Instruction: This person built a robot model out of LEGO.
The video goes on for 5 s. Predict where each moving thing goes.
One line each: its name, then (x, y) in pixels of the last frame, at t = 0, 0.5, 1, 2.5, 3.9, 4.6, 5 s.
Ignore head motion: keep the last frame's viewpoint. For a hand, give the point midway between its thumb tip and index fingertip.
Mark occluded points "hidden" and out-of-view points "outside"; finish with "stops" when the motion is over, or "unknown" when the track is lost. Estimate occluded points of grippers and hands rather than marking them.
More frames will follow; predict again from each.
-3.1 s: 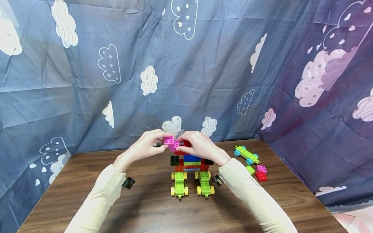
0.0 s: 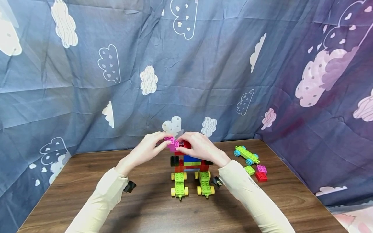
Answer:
right hand: (183, 147) (183, 146) (183, 146) (211, 139) (237, 166) (238, 174) (239, 176)

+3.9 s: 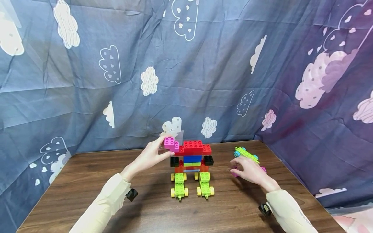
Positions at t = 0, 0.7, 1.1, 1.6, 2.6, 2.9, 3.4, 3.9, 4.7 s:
pink square brick: (235, 173) (234, 174) (234, 176) (231, 173) (224, 145) (220, 143) (215, 143) (212, 144) (211, 144)
right hand: (237, 167) (238, 175) (239, 177) (238, 171) (231, 145) (227, 143) (221, 143) (218, 144) (216, 145)

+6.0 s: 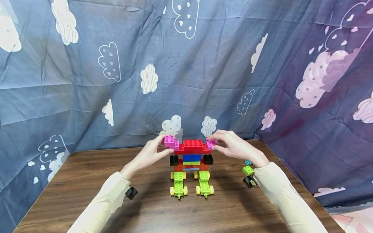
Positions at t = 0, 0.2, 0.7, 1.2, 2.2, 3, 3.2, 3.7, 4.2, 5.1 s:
pink square brick: (260, 169) (260, 169) (260, 169) (260, 169) (260, 169) (261, 169) (264, 169) (266, 170) (267, 168) (250, 148)
right hand: (214, 145) (214, 145) (214, 145) (217, 143) (255, 153) (268, 168) (271, 168) (272, 170) (272, 167) (255, 148)

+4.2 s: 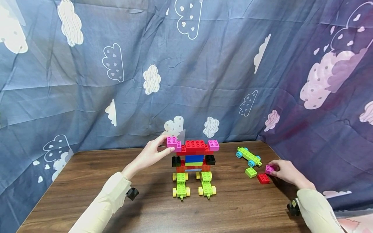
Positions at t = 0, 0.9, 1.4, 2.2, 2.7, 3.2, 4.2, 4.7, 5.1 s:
pink square brick: (270, 170) (253, 150) (238, 143) (226, 139) (221, 139) stops
left hand: (180, 144) (181, 144) (181, 143) (181, 144) (180, 144) (180, 144) (189, 134) (212, 139) (216, 143)
right hand: (276, 169) (258, 149) (244, 144) (231, 139) (226, 140) stops

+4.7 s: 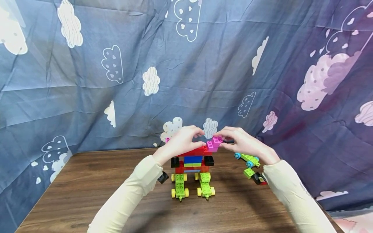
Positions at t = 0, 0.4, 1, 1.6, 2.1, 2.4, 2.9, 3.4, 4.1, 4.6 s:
left hand: (211, 140) (215, 144) stops

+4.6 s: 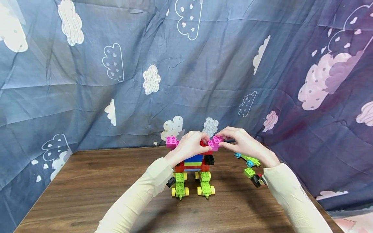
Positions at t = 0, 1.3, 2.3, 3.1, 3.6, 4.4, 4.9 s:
red square brick: (262, 181) (262, 181) (262, 181) (263, 180) (264, 178) (249, 158) (238, 146)
left hand: (217, 145) (202, 141) (184, 141) (180, 142) stops
right hand: (224, 142) (240, 148) (265, 175) (269, 181) (269, 178) (255, 157) (245, 146)

